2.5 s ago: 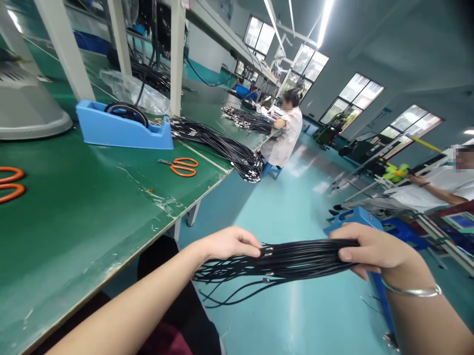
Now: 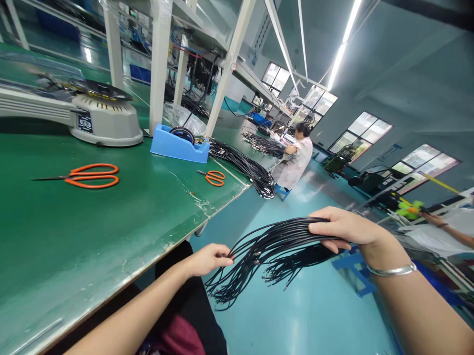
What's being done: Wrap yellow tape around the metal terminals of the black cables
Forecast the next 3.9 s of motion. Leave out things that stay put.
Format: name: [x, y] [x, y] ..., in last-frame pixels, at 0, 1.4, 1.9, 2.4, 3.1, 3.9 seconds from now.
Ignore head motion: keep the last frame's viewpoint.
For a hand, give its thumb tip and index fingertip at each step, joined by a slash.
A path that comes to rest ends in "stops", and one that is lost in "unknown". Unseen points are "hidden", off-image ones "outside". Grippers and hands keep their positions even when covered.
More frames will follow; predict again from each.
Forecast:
bundle of black cables: [293, 235] [294, 230] [304, 219] [298, 224] [296, 226] [370, 193]
left hand: [237, 262]/[230, 266] [243, 248]/[246, 251] [230, 250]/[235, 244] [255, 251]/[255, 242] [259, 262]/[260, 263] [229, 275]/[227, 283]
right hand: [309, 230]/[311, 242] [309, 228]/[308, 242] [320, 219]/[326, 235] [311, 223]/[317, 239] [310, 226]/[317, 242] [408, 192]/[432, 224]

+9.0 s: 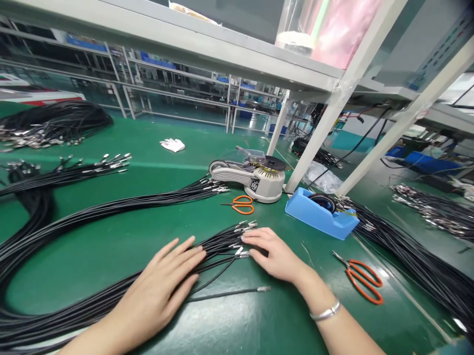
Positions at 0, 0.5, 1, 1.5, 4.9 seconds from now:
bundle of black cables: [96, 306] [87, 309] [110, 290] [92, 324] [92, 324]
black cable with metal terminal: [218, 294] [218, 294] [226, 275] [166, 331] hidden
left hand: [191, 283]/[206, 258] [189, 262]/[191, 241] [189, 282]/[204, 271] [255, 265]/[259, 264] unknown
right hand: [256, 246]/[246, 243] [251, 248]/[243, 245] [266, 283]/[264, 277] [261, 262]/[259, 259] [281, 162]/[278, 165]

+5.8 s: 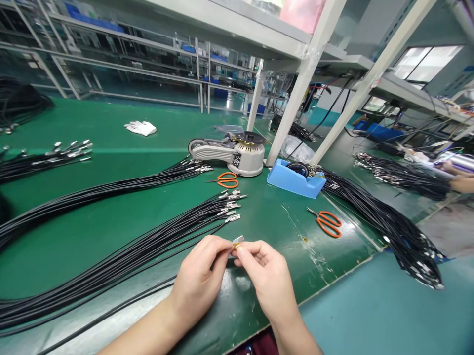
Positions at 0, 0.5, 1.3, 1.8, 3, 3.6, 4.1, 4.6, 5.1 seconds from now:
black cable with metal terminal: [144, 295] [140, 297] [137, 298] [141, 303] [141, 322] [114, 341] [128, 320] [124, 328] [138, 322]
piece of yellow tape: [237, 247] [234, 245] [232, 242] [234, 243] [235, 245] [242, 276] [249, 274] [255, 272] [254, 280]
left hand: [227, 251]/[235, 253] [224, 252]/[235, 250] [226, 247]/[233, 241] [230, 246]/[230, 251] [236, 250]/[232, 268] [239, 282]/[232, 301] [252, 274]/[250, 288] [240, 261]/[243, 266] [252, 283]/[250, 293]
right hand: [239, 249]/[237, 253] [237, 248]/[235, 252] [236, 247]/[233, 249] [237, 249]/[235, 250] [239, 249]/[236, 253] [247, 280]/[240, 275] [255, 270]/[256, 278] [262, 271]/[264, 279] [264, 277]/[266, 288]

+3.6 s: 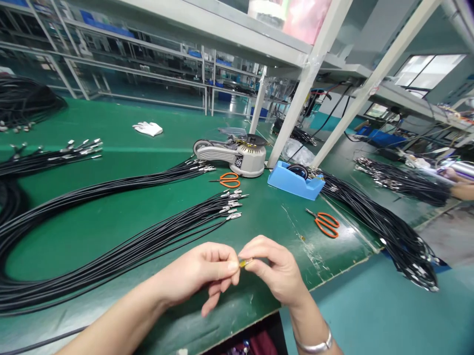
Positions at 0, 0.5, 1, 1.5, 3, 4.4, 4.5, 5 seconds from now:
black cable with metal terminal: [130, 311] [144, 298] [147, 305] [159, 300] [123, 325] hidden hidden hidden
piece of yellow tape: [242, 264] [249, 264] [254, 264] [254, 272] [265, 286] hidden hidden hidden
left hand: [239, 269]/[232, 286] [251, 264]/[249, 278] [241, 253]/[244, 259] [251, 274]/[250, 283] [250, 257]/[250, 266] [234, 228]/[239, 229] [233, 229]/[238, 228] unknown
right hand: [247, 268]/[241, 263] [254, 261]/[255, 268] [261, 263]/[263, 271] [263, 268]/[264, 279] [269, 284]/[270, 296] [235, 224]/[239, 228] [234, 225]/[238, 229] [252, 142]/[249, 146]

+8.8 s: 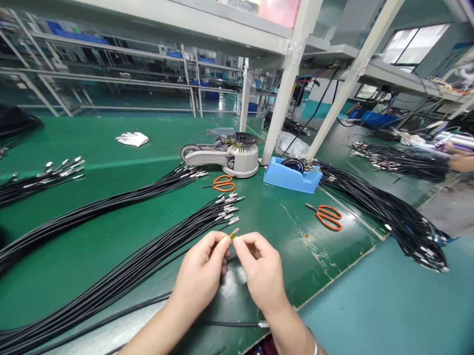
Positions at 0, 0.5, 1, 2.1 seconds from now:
black cable with metal terminal: [144, 305] [144, 308] [108, 324] [132, 317]
piece of yellow tape: [233, 236] [233, 236] [234, 247] [251, 264]
left hand: [231, 238]/[231, 251] [234, 239]/[230, 256] [234, 250]/[222, 269] [253, 267]/[246, 281]
right hand: [238, 241]/[234, 249] [239, 241]/[233, 249] [238, 249]/[242, 252] [253, 266]/[255, 269]

